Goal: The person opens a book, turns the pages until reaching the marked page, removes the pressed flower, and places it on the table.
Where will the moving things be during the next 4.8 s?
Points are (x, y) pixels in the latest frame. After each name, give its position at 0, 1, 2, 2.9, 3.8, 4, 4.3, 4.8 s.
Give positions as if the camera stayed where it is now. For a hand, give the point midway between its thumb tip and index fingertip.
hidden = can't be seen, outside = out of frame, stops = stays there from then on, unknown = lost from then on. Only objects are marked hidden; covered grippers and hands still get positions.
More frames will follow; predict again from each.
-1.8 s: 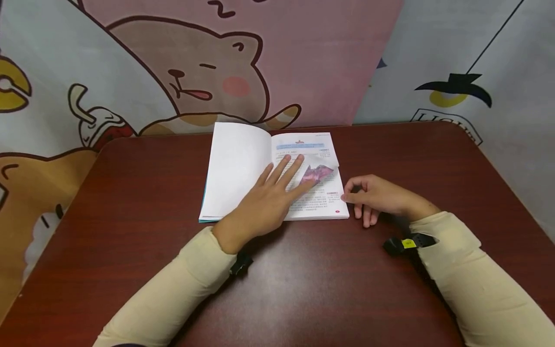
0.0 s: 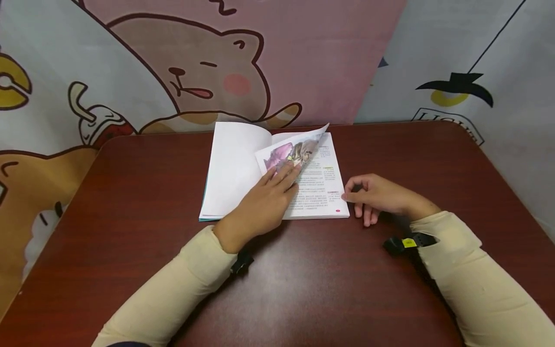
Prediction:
left hand: (297, 193) (289, 186) (309, 204) unknown

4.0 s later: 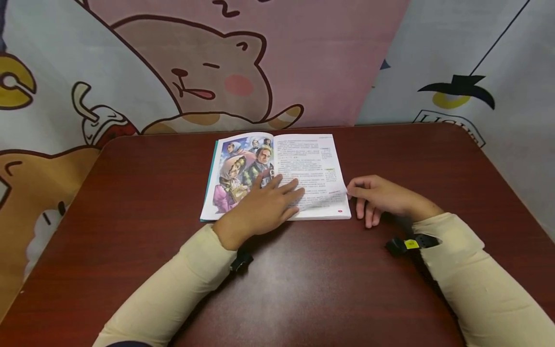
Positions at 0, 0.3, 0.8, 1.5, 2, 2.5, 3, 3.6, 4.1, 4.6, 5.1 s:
left hand: (307, 199) (307, 200) (308, 196) (305, 196) (306, 184) (310, 183) (307, 190) (307, 194) (307, 195) (300, 195) (296, 195)

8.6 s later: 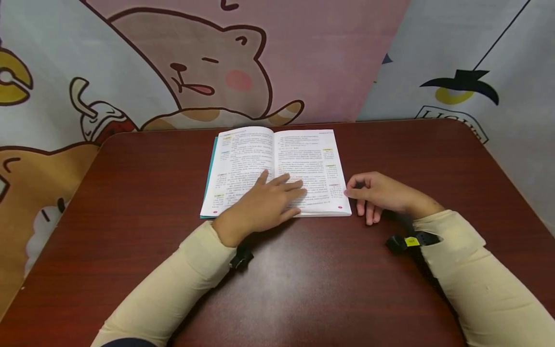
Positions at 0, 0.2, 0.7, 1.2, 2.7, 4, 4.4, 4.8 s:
left hand: (310, 201) (310, 202) (307, 204) (310, 203) (311, 188) (301, 191) stops

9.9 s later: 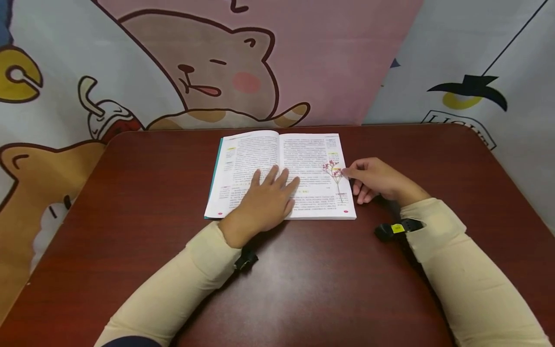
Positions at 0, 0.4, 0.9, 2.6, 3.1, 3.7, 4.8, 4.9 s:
pressed pink flower sprig: (335, 173) (335, 174) (337, 176) (357, 164) (362, 167) (362, 174) (358, 170) (358, 170)
right hand: (350, 177) (350, 177) (351, 179) (373, 161) (378, 164) (379, 173) (365, 179) (361, 183)

